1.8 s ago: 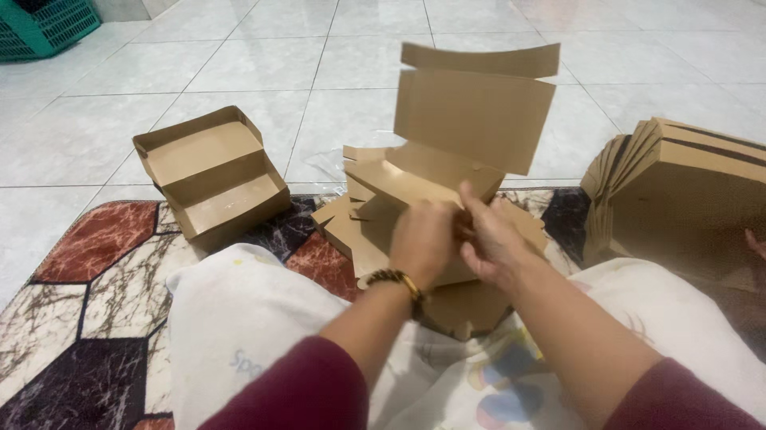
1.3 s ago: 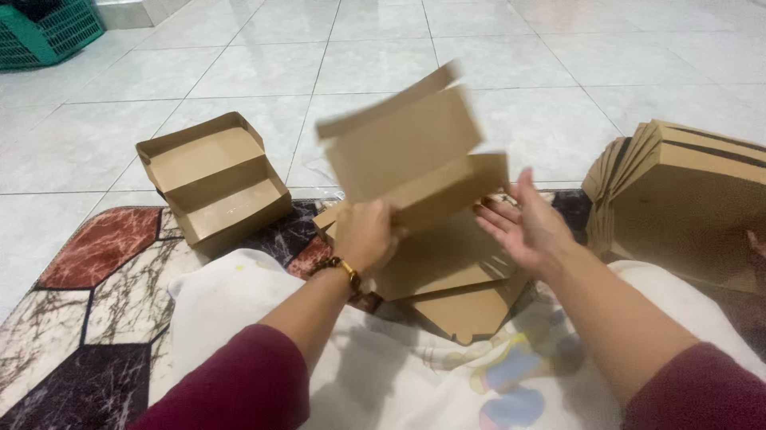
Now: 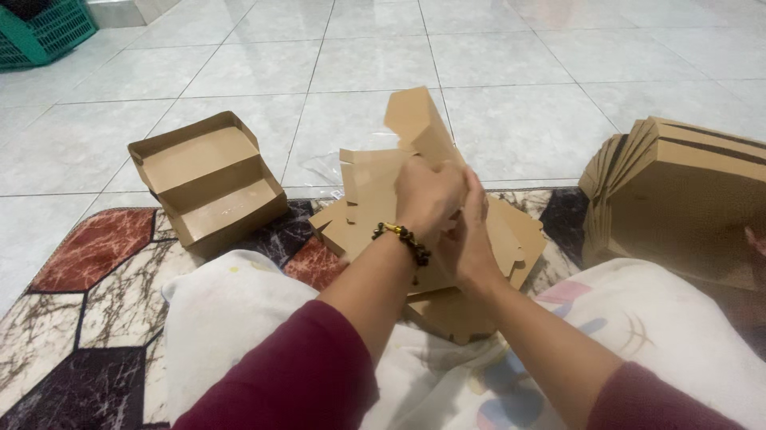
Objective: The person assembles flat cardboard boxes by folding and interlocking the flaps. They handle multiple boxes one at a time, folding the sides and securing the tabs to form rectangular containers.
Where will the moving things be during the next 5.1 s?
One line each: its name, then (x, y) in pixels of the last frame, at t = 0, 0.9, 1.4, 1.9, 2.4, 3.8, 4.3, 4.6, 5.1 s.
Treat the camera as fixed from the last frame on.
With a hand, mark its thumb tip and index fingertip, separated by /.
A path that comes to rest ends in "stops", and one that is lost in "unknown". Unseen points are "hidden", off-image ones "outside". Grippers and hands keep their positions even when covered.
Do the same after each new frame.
brown cardboard box with hinged lid: (429, 161) (418, 185) (410, 186) (415, 190) (418, 187) (425, 173) (426, 193) (421, 214) (397, 202)
left hand: (451, 167)/(449, 184) (420, 170)/(421, 163) (413, 173)/(410, 167) (425, 196)/(420, 184) (432, 197)/(429, 189) (426, 167)/(429, 178) (442, 189)/(439, 204) (443, 209)/(441, 220) (433, 230)/(440, 214)
right hand: (429, 224)/(470, 160) (459, 205)/(456, 166) (447, 212)/(442, 198) (439, 211)/(451, 210) (444, 197)/(462, 202) (467, 177)/(447, 217) (478, 196)/(459, 229) (480, 206)/(460, 232) (494, 188)/(471, 229)

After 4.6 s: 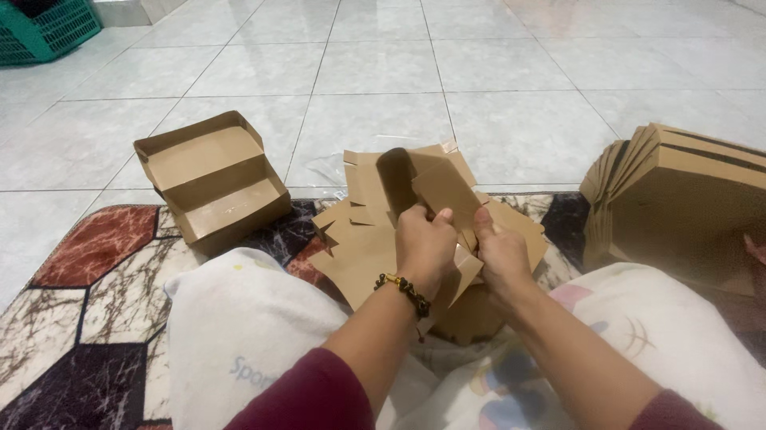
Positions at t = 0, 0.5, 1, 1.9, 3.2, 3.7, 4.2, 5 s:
brown cardboard box with hinged lid: (425, 215) (400, 203) (390, 227) (378, 238) (385, 232) (384, 227) (380, 220) (376, 218)
left hand: (446, 210)/(445, 221) (436, 231)/(444, 215) (439, 275)/(445, 269) (442, 232)/(437, 229) (433, 213)/(427, 208) (433, 221)/(428, 207) (428, 217)/(439, 201) (429, 204)/(433, 194)
right hand: (483, 208)/(463, 234) (497, 190)/(474, 231) (470, 238)/(459, 238) (466, 227)/(464, 200) (457, 199)/(462, 196) (460, 204)/(468, 194) (454, 211)/(477, 207) (448, 205)/(459, 201)

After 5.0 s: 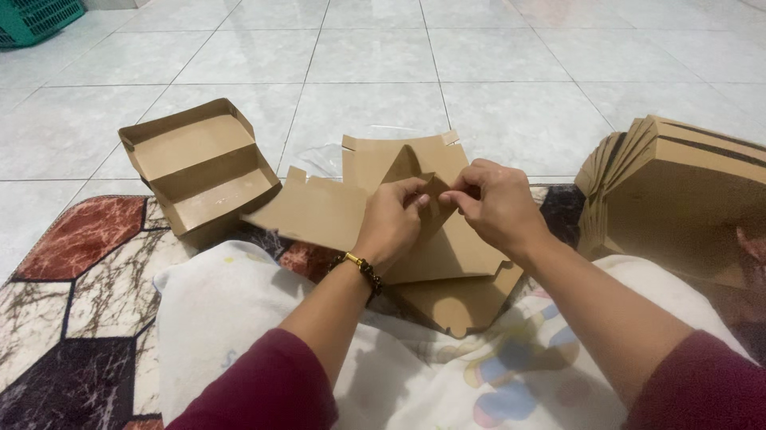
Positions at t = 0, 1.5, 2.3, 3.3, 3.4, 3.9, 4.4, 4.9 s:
brown cardboard box with hinged lid: (371, 209) (377, 225) (381, 207) (356, 216) (357, 218) (402, 208) (404, 197) (398, 226)
left hand: (425, 195)/(429, 185) (446, 207)/(433, 189) (447, 192)/(449, 193) (424, 208)/(428, 197) (433, 211)/(420, 192) (374, 187)/(372, 153) (345, 159)/(363, 150) (358, 179)/(369, 164)
right hand: (444, 196)/(455, 192) (461, 194)/(455, 194) (450, 231)/(450, 180) (453, 216)/(445, 227) (454, 207)/(439, 225) (461, 236)/(462, 236) (484, 206)/(544, 182) (488, 201)/(461, 163)

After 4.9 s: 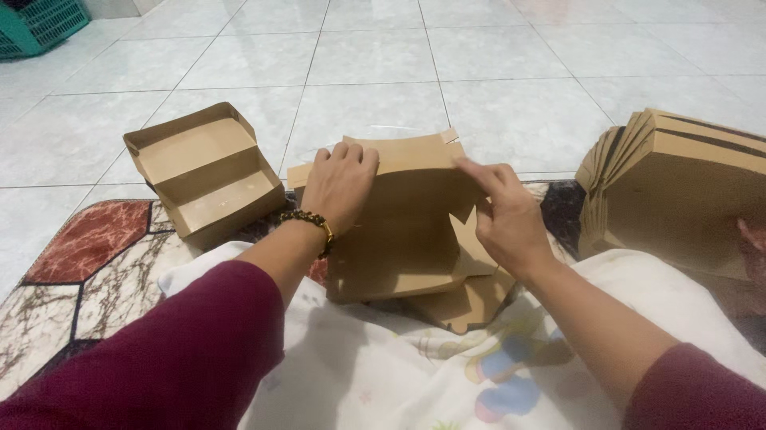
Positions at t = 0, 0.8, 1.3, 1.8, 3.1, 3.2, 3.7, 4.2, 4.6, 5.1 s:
brown cardboard box with hinged lid: (395, 227) (402, 242) (414, 247) (412, 245) (390, 251) stops
left hand: (355, 182)/(365, 167) (397, 198)/(385, 191) (393, 166)/(405, 175) (473, 186)/(475, 221) (455, 199)/(450, 202) (459, 204)/(452, 201) (463, 203)/(455, 207) (457, 202)/(454, 204) (457, 209)/(459, 206) (463, 204)/(462, 203)
right hand: (484, 201)/(456, 164) (449, 198)/(452, 201) (473, 182)/(475, 157) (483, 226)/(472, 188) (474, 204)/(472, 201) (477, 202)/(476, 200) (473, 201)/(473, 201) (472, 206)/(475, 203) (477, 211)/(481, 204) (472, 213)/(476, 207)

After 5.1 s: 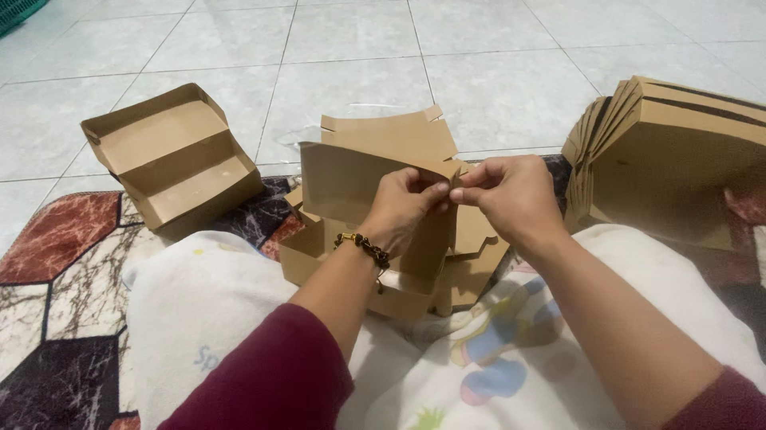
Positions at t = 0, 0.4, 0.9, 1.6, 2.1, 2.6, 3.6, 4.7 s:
brown cardboard box with hinged lid: (371, 229) (376, 229) (373, 224) (388, 173) (436, 135) (435, 164) (383, 187) (400, 142)
left hand: (447, 183)/(447, 182) (443, 167)/(444, 169) (454, 169)/(460, 172) (458, 121)/(465, 123) (467, 162)/(449, 172) (378, 222)/(375, 220) (438, 229)/(432, 233) (437, 188)/(438, 194)
right hand: (456, 191)/(460, 185) (456, 174)/(445, 169) (460, 168)/(447, 168) (453, 180)/(436, 185) (447, 200)/(426, 200) (539, 164)/(510, 181) (461, 237)/(453, 238) (451, 192)/(451, 192)

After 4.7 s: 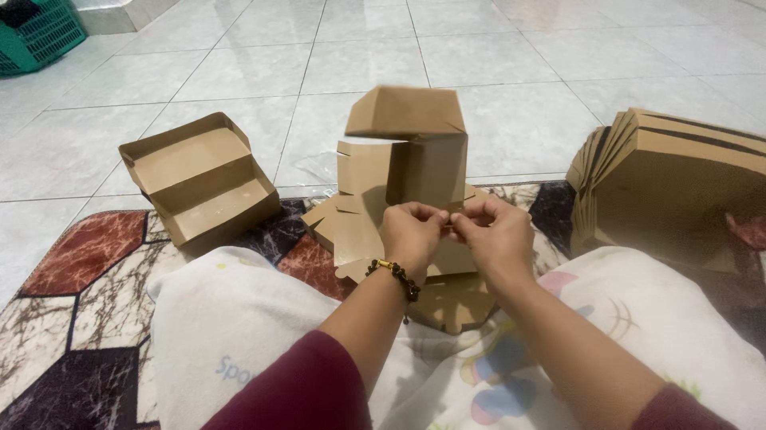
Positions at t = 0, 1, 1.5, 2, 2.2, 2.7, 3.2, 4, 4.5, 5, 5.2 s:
brown cardboard box with hinged lid: (409, 167) (379, 172) (382, 183) (374, 194) (385, 195) (403, 232) (435, 307) (427, 276) (437, 263) (432, 269) (433, 273)
left hand: (444, 211)/(445, 217) (429, 211)/(432, 203) (442, 214)/(442, 204) (437, 170)/(441, 164) (434, 168)/(439, 157) (444, 154)/(413, 135) (425, 196)/(427, 192) (358, 210)/(353, 197) (371, 198)/(379, 208) (359, 186)/(370, 197) (354, 189)/(369, 199)
right hand: (457, 215)/(457, 215) (455, 203)/(457, 201) (452, 212)/(454, 211) (447, 176)/(451, 157) (440, 169)/(450, 147) (473, 134)/(467, 130) (437, 192)/(436, 185) (473, 172)/(481, 155) (508, 147)/(497, 173) (497, 149)/(487, 175) (488, 154)/(481, 176)

